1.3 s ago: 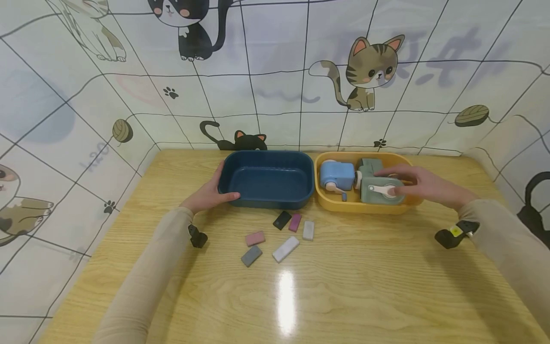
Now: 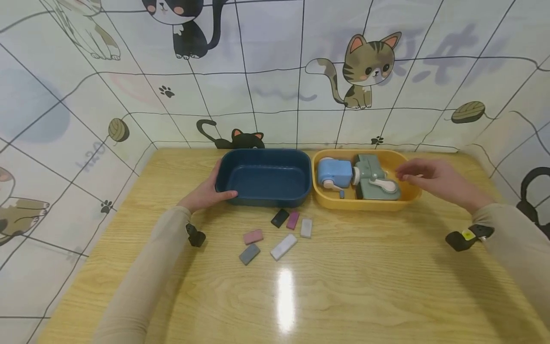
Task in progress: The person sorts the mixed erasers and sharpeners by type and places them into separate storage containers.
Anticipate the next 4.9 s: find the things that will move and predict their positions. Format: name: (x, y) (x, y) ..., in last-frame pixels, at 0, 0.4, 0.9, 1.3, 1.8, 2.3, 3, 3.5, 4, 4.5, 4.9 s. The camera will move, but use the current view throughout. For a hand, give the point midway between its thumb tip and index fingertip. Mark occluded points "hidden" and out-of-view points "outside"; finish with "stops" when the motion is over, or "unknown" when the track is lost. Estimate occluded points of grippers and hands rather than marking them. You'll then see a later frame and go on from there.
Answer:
right hand: (403, 174) (385, 187) (394, 189) (394, 186) (379, 187) (360, 204) (345, 220) (327, 225) (319, 228) (312, 228) (308, 231)

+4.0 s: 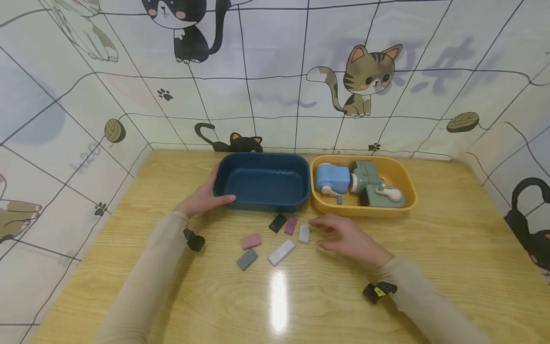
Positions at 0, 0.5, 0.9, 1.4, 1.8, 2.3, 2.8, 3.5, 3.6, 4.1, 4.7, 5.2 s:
short white eraser: (304, 233) (304, 233) (304, 233) (304, 236) (306, 234) (305, 234) (299, 233) (291, 230) (290, 230) (285, 225) (280, 209) (282, 197)
right hand: (317, 234) (310, 234) (306, 237) (303, 238) (306, 236) (304, 235) (299, 234) (292, 232) (291, 231) (286, 227) (280, 212) (282, 199)

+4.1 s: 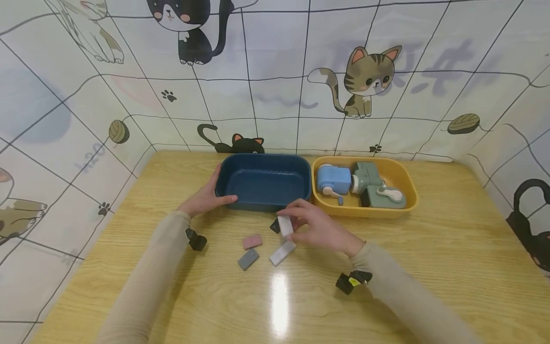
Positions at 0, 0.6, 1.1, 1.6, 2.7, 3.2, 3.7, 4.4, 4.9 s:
short white eraser: (285, 226) (281, 210) (283, 197) (285, 187) (286, 173) (288, 176) (288, 177) (286, 189) (286, 189)
right hand: (286, 227) (281, 212) (283, 200) (286, 189) (287, 174) (290, 175) (289, 177) (286, 180) (281, 184)

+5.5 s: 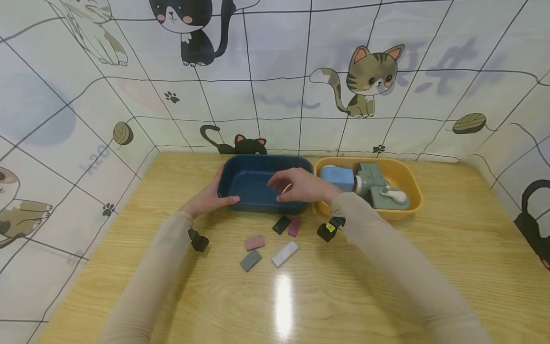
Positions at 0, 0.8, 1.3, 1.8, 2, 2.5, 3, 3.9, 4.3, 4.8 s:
right hand: (276, 193) (271, 207) (273, 217) (277, 226) (278, 230) (280, 239) (280, 248) (285, 258) (282, 259) (278, 257)

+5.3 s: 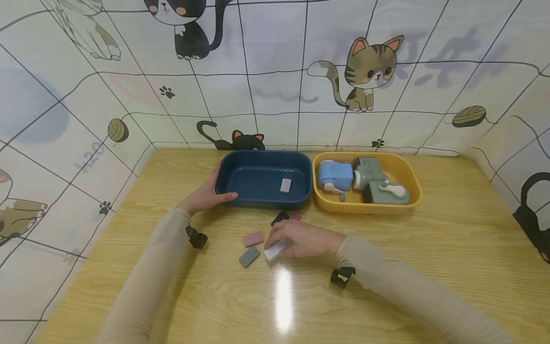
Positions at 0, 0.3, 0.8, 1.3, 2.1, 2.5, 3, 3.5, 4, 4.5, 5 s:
long white eraser: (277, 249) (276, 247) (275, 242) (275, 237) (278, 211) (281, 201) (278, 192) (275, 189) (275, 187) (275, 185) (274, 190)
right hand: (276, 253) (276, 251) (274, 245) (275, 239) (275, 215) (279, 203) (276, 194) (274, 190) (273, 188) (275, 186) (275, 191)

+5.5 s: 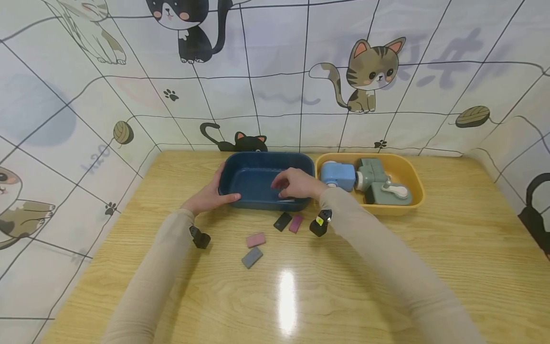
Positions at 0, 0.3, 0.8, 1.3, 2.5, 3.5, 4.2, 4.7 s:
right hand: (280, 192) (282, 193) (281, 197) (279, 200) (281, 218) (294, 230) (298, 233) (298, 236)

